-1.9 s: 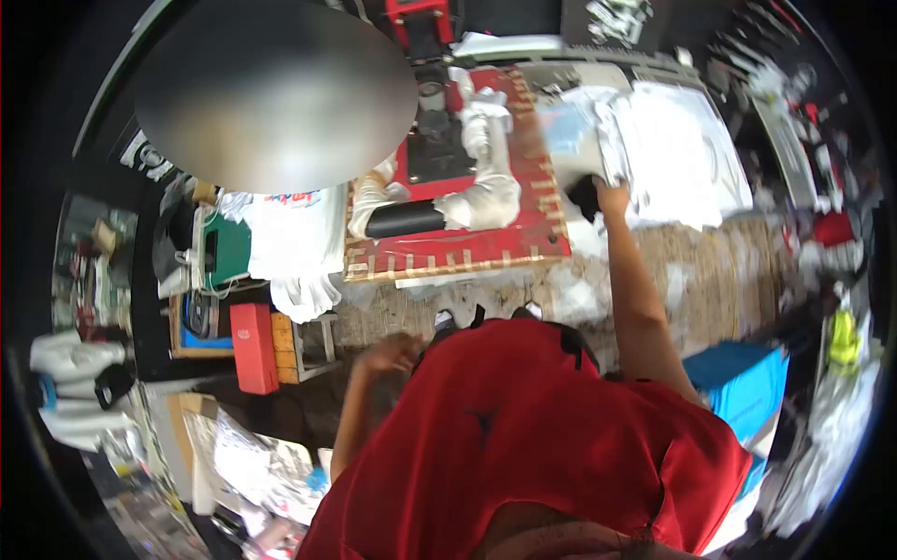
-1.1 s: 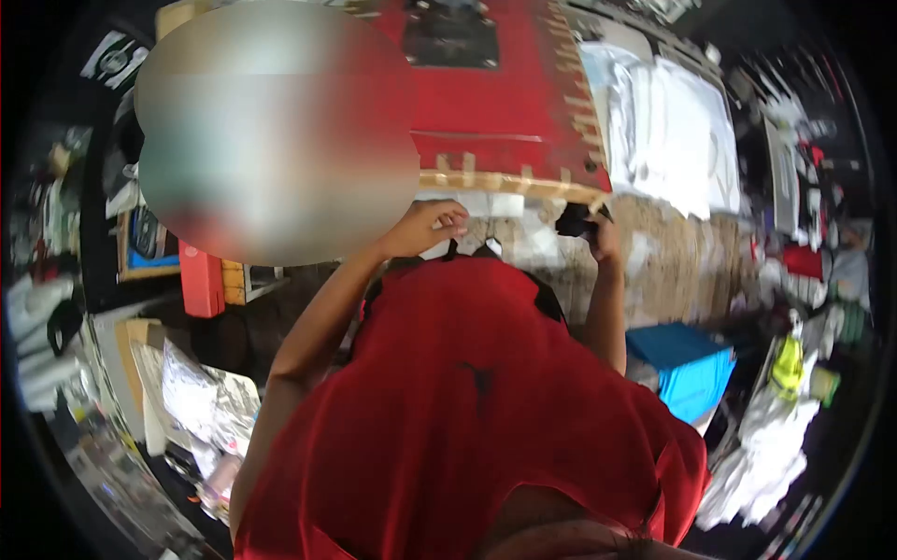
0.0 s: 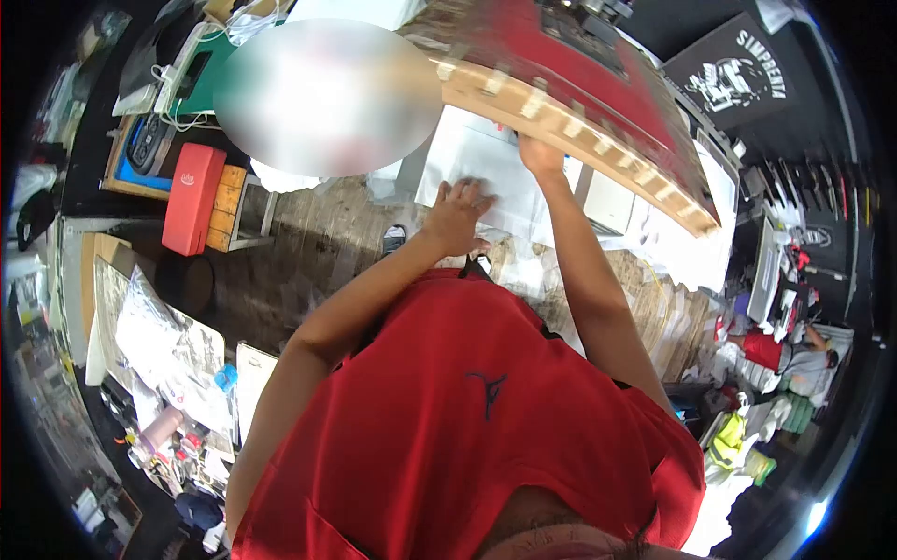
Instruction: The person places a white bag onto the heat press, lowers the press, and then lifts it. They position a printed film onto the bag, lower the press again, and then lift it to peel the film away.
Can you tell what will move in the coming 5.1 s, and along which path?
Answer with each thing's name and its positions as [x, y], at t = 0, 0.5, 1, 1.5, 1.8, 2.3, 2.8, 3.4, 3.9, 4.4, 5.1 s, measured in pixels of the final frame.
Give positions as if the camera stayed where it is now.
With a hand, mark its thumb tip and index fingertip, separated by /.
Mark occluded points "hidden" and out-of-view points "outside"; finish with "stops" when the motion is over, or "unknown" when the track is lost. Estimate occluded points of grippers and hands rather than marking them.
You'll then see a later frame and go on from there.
black cloth: hidden hidden [551, 141] [507, 129] [446, 104] [571, 133] [562, 120] [480, 120] [567, 124] [472, 88] [470, 109]
left hand: [488, 242]/[493, 193] [479, 248]/[486, 196] [489, 243]/[486, 195] [489, 242]/[485, 204] [479, 238]/[481, 204] [481, 234]/[482, 202] [485, 219]/[483, 196] [488, 227]/[483, 196] [481, 179]/[468, 150] [459, 144]/[448, 119] [464, 148]/[458, 123]
right hand: [512, 118]/[526, 105] [461, 76]/[470, 66] [537, 138]/[548, 129] [495, 130]/[506, 122] [448, 100]/[459, 86] [566, 130]/[574, 122] [564, 118]/[568, 110] [480, 130]/[483, 113] [560, 122]/[567, 113] [469, 99]/[469, 83] [465, 125]/[473, 98]

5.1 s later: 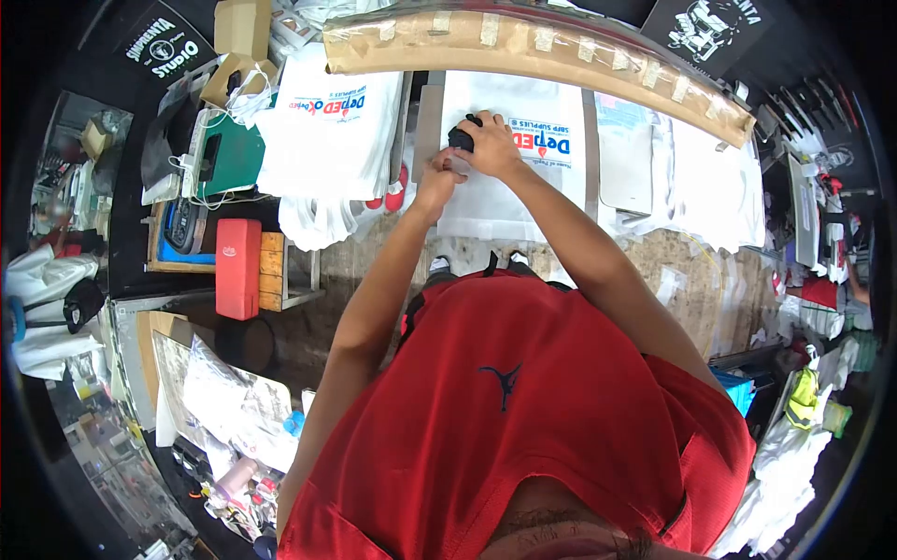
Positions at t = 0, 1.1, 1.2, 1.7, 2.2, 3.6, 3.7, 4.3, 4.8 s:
black cloth: [462, 136] [592, 275] [598, 283] [625, 181] stops
white tote bag with printed logo: [512, 154] [524, 158] [524, 157] [528, 155] [493, 142] [302, 130] [302, 128] [310, 121] [320, 119]
left hand: [466, 174]/[456, 152] [449, 228]/[440, 228] [450, 227]/[450, 230] [463, 219]/[463, 213] [427, 169]/[428, 170] [283, 230]/[279, 216] [286, 231]/[281, 218] [266, 177]/[247, 169] [261, 149]/[255, 155]
right hand: [461, 152]/[461, 125] [584, 319]/[585, 320] [593, 277]/[596, 279] [642, 194]/[646, 202] [544, 266]/[536, 268] [342, 159]/[353, 148] [340, 160]/[352, 147] [351, 154]/[364, 137] [347, 138]/[362, 132]

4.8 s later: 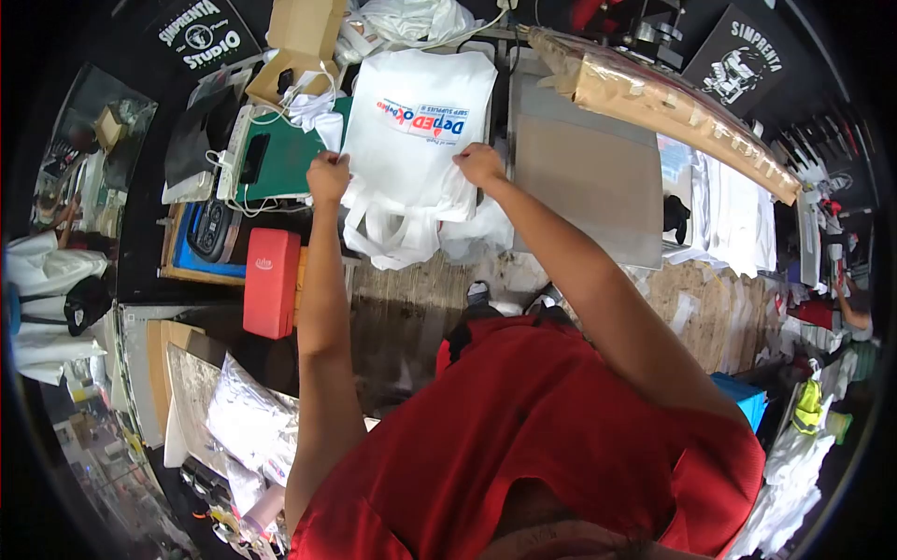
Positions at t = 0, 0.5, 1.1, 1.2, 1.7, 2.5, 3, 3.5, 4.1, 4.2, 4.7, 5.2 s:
white tote bag with printed logo: [418, 132] [412, 131] [410, 130] [405, 129] [397, 139] [418, 127] [428, 143] stops
plain white tote bag: [743, 217] [743, 217] [743, 217] [743, 217] [743, 217] [743, 217] [743, 217] [743, 217] [740, 215] [748, 217] [690, 266] [636, 315]
left hand: [350, 153]/[339, 159] [372, 187]/[373, 192] [339, 171]/[353, 153] [342, 178]/[356, 160] [351, 213]/[359, 215] [389, 169]/[369, 151] [431, 183]/[432, 182] [543, 321]/[536, 313] [552, 334]/[542, 326] [569, 325]/[560, 318] [711, 278]/[707, 263] [677, 228]/[669, 210]
right hand: [450, 156]/[460, 152] [448, 154]/[464, 152] [433, 153]/[448, 166] [429, 162]/[440, 176] [432, 169]/[436, 166] [456, 176]/[456, 176] [627, 212]/[624, 208] [726, 254]/[723, 254] [740, 241]/[741, 249] [755, 240]/[752, 243] [776, 328]/[780, 324] [711, 340]/[718, 337]

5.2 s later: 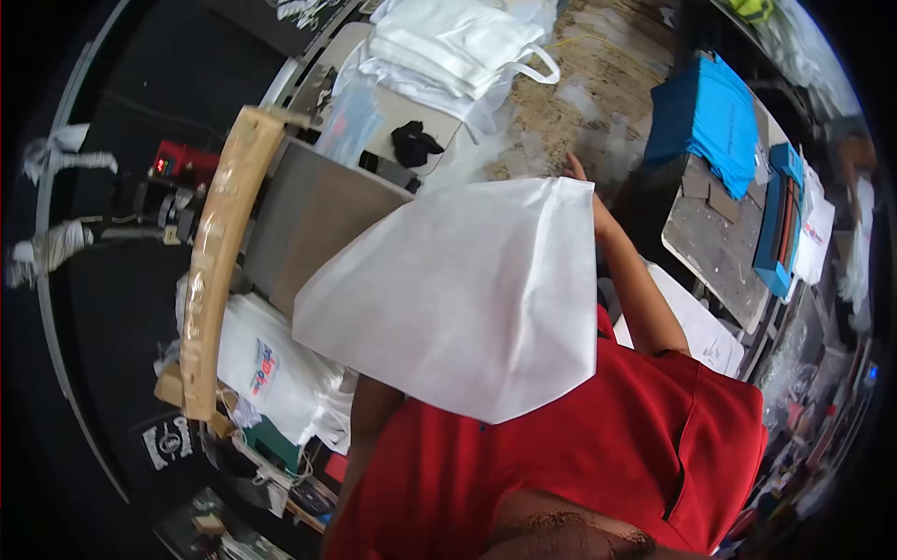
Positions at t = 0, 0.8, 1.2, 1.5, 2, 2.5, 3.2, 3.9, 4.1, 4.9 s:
plain white tote bag: [462, 291] [333, 268] [326, 277] [324, 279] [323, 284] [315, 287] [316, 286] [314, 294] stops
left hand: [374, 218]/[363, 206] [330, 321]/[336, 324] [336, 333]/[333, 334] [340, 331]/[335, 336] [339, 331]/[330, 339] [359, 278]/[342, 272] [387, 253]/[335, 236] [380, 258]/[318, 236] [363, 297]/[305, 262] [368, 256]/[323, 217]
right hand: [550, 189]/[566, 156] [386, 233]/[396, 222] [371, 232]/[384, 220] [368, 229]/[377, 214] [366, 225]/[375, 208] [366, 224]/[376, 208] [369, 217]/[378, 206] [337, 243]/[321, 216] [370, 242]/[320, 214] [376, 230]/[314, 213]

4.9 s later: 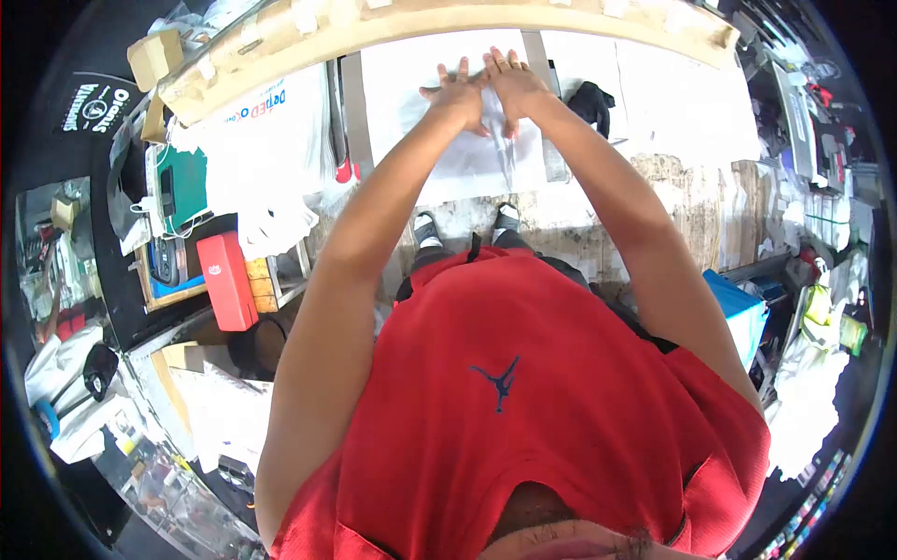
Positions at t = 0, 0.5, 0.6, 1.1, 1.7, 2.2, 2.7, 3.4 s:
red heat press lid with handle: [435, 14] [435, 14] [435, 14] [435, 14] [435, 14] [435, 14] outside [447, 92]
left hand: [485, 134]/[490, 64] [489, 128]/[498, 55] [490, 126]/[497, 51] [489, 124]/[495, 47] [452, 129]/[435, 52] [428, 268]/[432, 207] unknown
right hand: [516, 127]/[490, 52] [532, 180]/[538, 187] [532, 180]/[536, 188] [516, 130]/[525, 118] [501, 109]/[486, 38] [503, 106]/[480, 25] [453, 219]/[435, 165] [533, 154]/[524, 139]

